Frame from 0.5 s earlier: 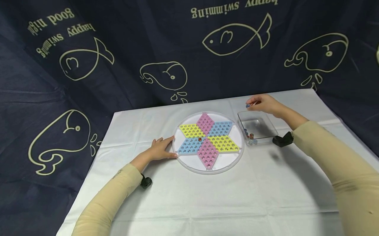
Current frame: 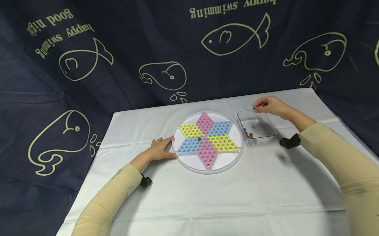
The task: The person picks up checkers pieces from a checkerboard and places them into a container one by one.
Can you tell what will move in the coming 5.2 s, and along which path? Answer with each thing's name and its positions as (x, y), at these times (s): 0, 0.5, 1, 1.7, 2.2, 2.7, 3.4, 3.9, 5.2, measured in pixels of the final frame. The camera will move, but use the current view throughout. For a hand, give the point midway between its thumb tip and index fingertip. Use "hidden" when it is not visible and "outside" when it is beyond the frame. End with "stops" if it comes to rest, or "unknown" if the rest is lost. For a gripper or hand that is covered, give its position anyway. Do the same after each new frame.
blue glass marble: (255, 108) (248, 131) stops
red glass marble: (199, 139) (199, 139) (199, 139) (199, 139) (199, 139) (199, 139) (199, 138) (199, 138) (207, 125)
right hand: (257, 108) (261, 111) (251, 109) (211, 119) (201, 130) (201, 138) (202, 140) (202, 141) (210, 128)

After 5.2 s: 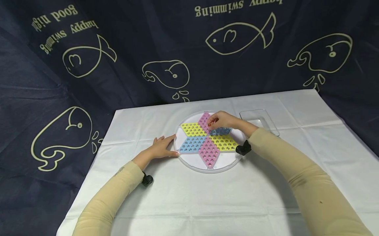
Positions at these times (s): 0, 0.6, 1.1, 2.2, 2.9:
red glass marble: (210, 125) (221, 118) (231, 114) (247, 112) (256, 115)
right hand: (212, 127) (224, 120) (234, 116) (249, 113) (257, 117)

